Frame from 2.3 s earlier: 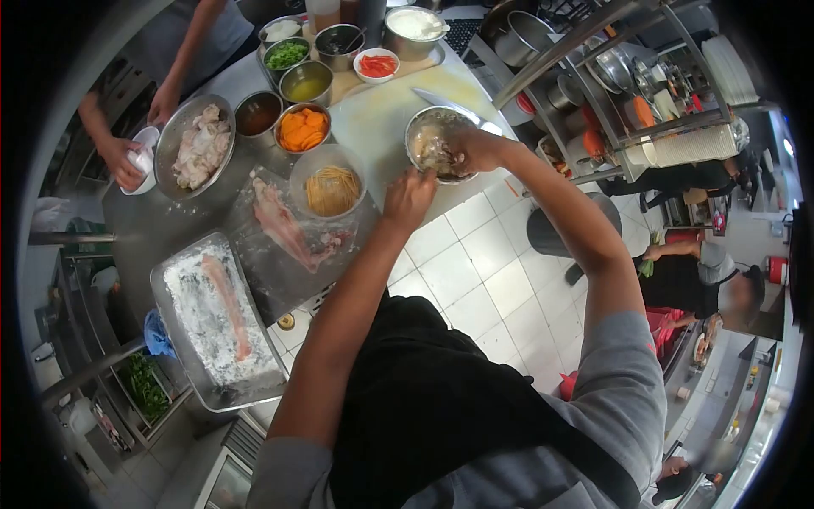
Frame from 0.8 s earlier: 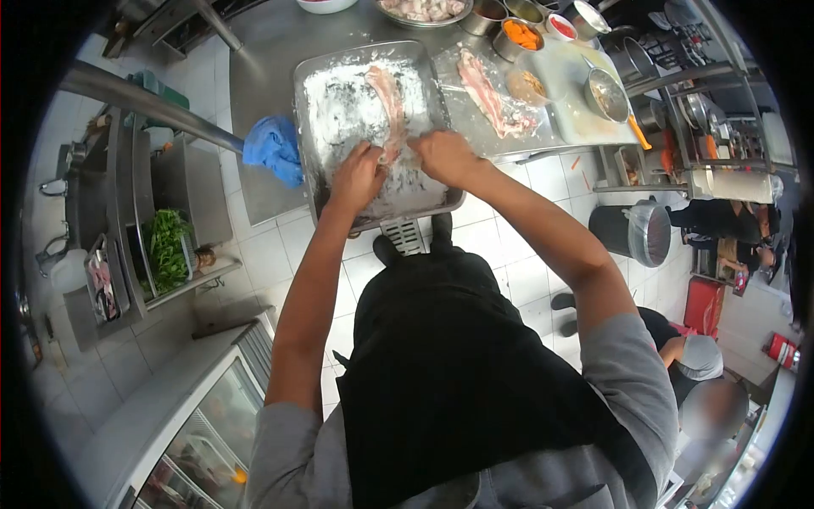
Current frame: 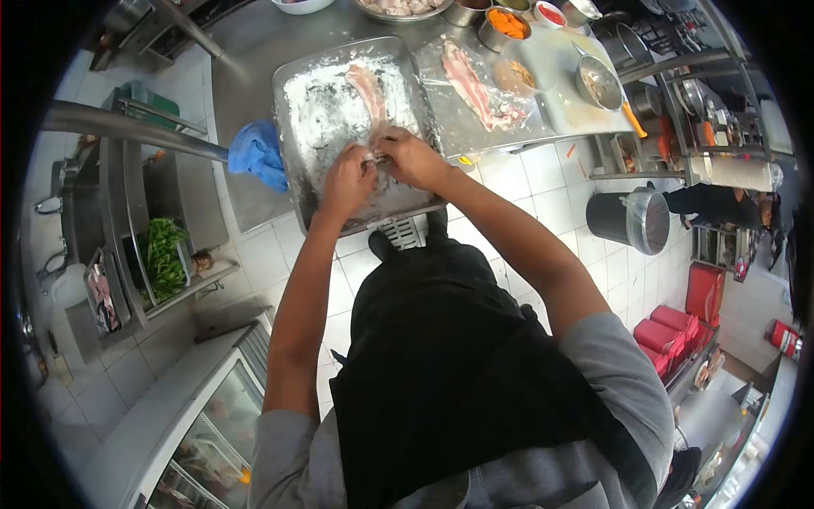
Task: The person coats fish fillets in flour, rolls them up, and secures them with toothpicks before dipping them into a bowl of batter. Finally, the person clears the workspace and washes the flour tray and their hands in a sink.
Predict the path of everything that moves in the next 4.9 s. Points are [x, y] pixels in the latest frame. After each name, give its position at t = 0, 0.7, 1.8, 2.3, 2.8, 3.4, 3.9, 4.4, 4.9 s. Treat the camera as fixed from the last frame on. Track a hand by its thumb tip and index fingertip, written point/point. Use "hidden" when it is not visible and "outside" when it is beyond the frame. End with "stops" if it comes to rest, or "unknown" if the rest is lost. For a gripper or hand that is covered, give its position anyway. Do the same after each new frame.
left hand: [371, 163]/[369, 152] [367, 158]/[369, 143] [356, 145]/[367, 128] [344, 116]/[358, 95] [368, 150]/[368, 133] [369, 139]/[371, 122] [369, 130]/[368, 111] [368, 123]/[368, 105] [353, 111]/[351, 94]
right hand: [386, 160]/[379, 146] [386, 148]/[383, 132] [391, 144]/[380, 137] [387, 141]/[383, 140] [387, 131]/[385, 116] [390, 132]/[387, 127] [386, 123]/[382, 111] [386, 119]/[383, 110] [387, 110]/[381, 104]

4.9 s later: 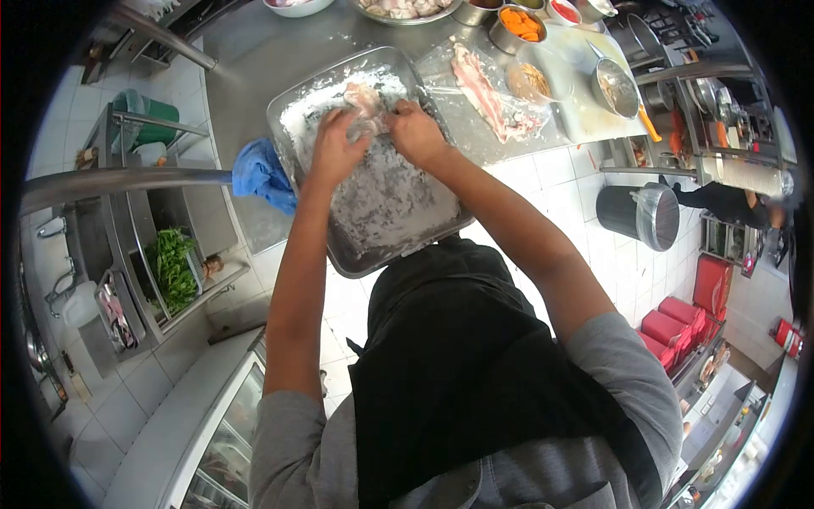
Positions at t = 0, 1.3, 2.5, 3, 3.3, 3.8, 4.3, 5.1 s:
pale pink fish fillet strip: [366, 109] [369, 114] [371, 116] [373, 125] [369, 121] [368, 117] [370, 116] [360, 121]
right hand: [396, 125]/[389, 118] [387, 122]/[384, 108] [389, 123]/[371, 99] [386, 123]/[380, 113] [385, 125]/[371, 108] [383, 121]/[373, 105] [381, 115]/[374, 103] [375, 116]/[365, 105]

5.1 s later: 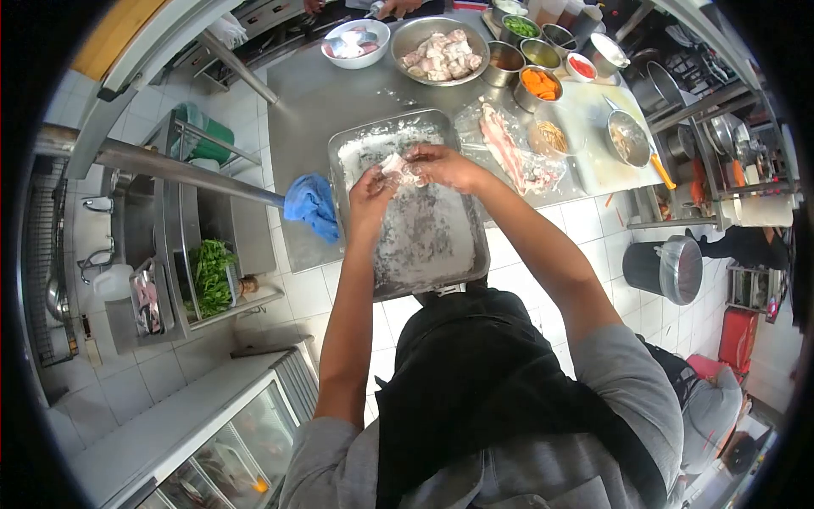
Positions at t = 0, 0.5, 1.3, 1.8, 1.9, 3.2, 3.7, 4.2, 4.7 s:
pale pink fish fillet strip: [398, 168] [401, 206] [449, 193] [440, 193] [437, 193] [380, 203] [395, 199] [430, 130] [454, 55]
wooden toothpick: hidden hidden hidden [547, 124] [549, 122] [397, 211] [411, 205] hidden hidden
left hand: [392, 174]/[388, 161] [397, 209]/[399, 195] [446, 195]/[441, 180] [434, 196]/[430, 180] [431, 196]/[427, 182] [381, 208]/[376, 190] [394, 205]/[388, 188] [431, 139]/[423, 126] [458, 55]/[452, 39]
right hand: [410, 164]/[403, 155] [461, 190]/[460, 182] [538, 128]/[541, 125] [550, 121]/[552, 118] [552, 121]/[554, 115] [406, 216]/[407, 206] [417, 209]/[419, 200] [484, 174]/[484, 164] [632, 198]/[631, 192]

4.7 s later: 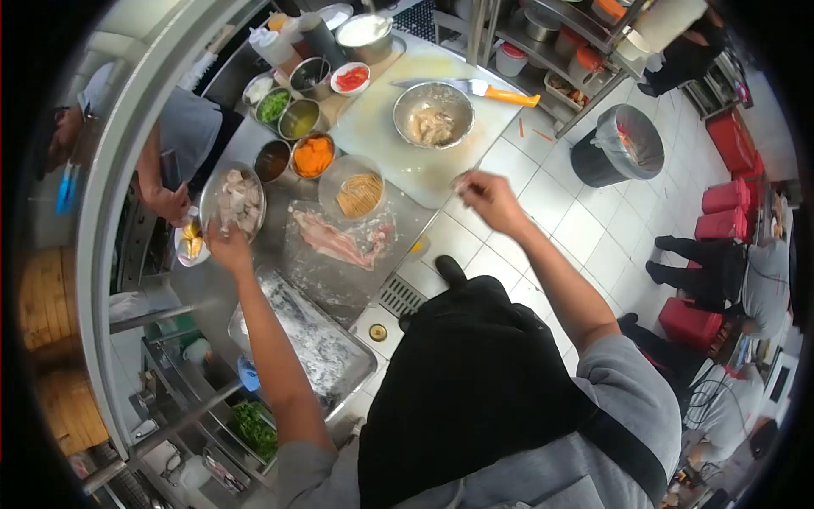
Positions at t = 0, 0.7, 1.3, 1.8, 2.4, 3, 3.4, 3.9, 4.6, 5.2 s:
pale pink fish fillet strip: hidden [324, 238] [317, 239] [316, 239] [320, 237] [305, 237] [266, 231] [251, 316] [233, 380] [271, 351]
left hand: [232, 216]/[219, 208] [350, 271]/[345, 260] [346, 261]/[332, 247] [304, 243]/[307, 241] [308, 245]/[306, 238] [259, 236]/[254, 227] [226, 233]/[222, 224] [227, 369]/[212, 365] [252, 402]/[236, 400] [304, 377]/[302, 369]
right hand: [465, 191]/[459, 186] [375, 260]/[370, 254] [345, 250]/[352, 246] [334, 251]/[331, 234] [338, 241]/[341, 240] [380, 257]/[376, 249] [326, 246]/[328, 258] [257, 275]/[257, 273] [221, 403]/[203, 396] [229, 349]/[217, 342]

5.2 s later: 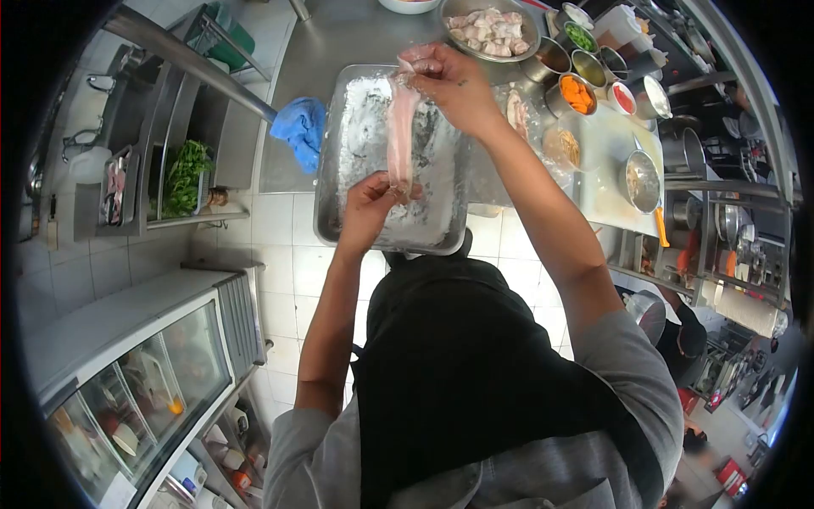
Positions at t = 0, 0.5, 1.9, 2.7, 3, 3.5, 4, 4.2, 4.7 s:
pale pink fish fillet strip: [402, 130] [388, 134] [406, 68] [397, 126] [390, 112] [396, 126] [434, 150] [492, 157] [606, 179]
left hand: [403, 187]/[411, 180] [397, 192]/[395, 184] [382, 70]/[371, 59] [375, 116]/[372, 112] [361, 113]/[359, 96] [378, 123]/[371, 99] [384, 139]/[388, 125] [400, 127]/[401, 115] [530, 169]/[537, 166]
right hand: [409, 75]/[405, 55] [395, 82]/[391, 71] [425, 43]/[412, 5] [386, 86]/[372, 69] [378, 86]/[367, 74] [410, 189]/[410, 177] [417, 209]/[417, 195] [441, 200]/[440, 189] [544, 191]/[549, 182]

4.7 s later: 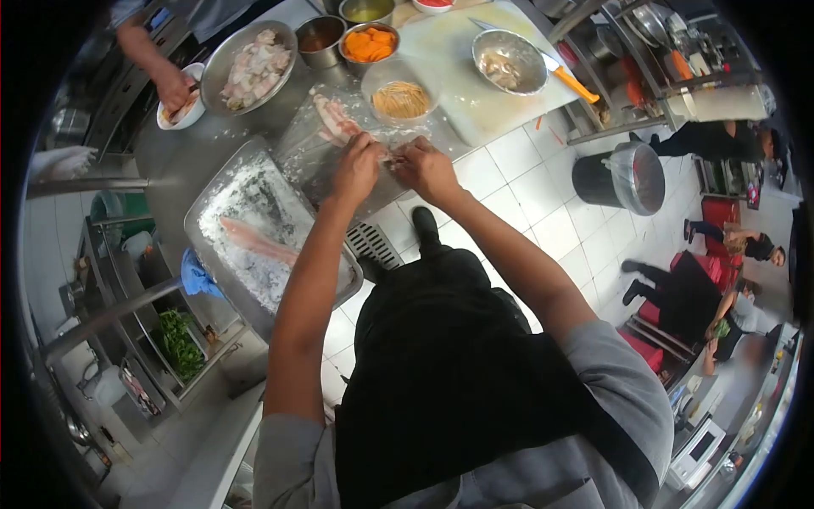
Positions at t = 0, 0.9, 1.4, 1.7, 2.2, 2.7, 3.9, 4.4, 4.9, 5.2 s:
pale pink fish fillet strip: [341, 125] [350, 137] [311, 102] [253, 70] [275, 178] [222, 223] [268, 233] [263, 233] [269, 234] [261, 236]
left hand: [376, 156]/[381, 146] [318, 110]/[320, 106] [260, 69]/[265, 63] [211, 53]/[218, 46] [294, 273]/[294, 256] [230, 269]/[226, 255] [303, 262]/[295, 266] [304, 268]/[295, 268] [305, 264]/[307, 265] [287, 267]/[274, 261]
right hand: [402, 166]/[401, 152] [401, 171]/[403, 150] [359, 164]/[353, 139] [344, 147]/[344, 134] [249, 147]/[240, 158] [187, 255]/[175, 254] [223, 230]/[219, 225] [212, 231]/[206, 226] [210, 224]/[202, 219] [249, 236]/[243, 240]

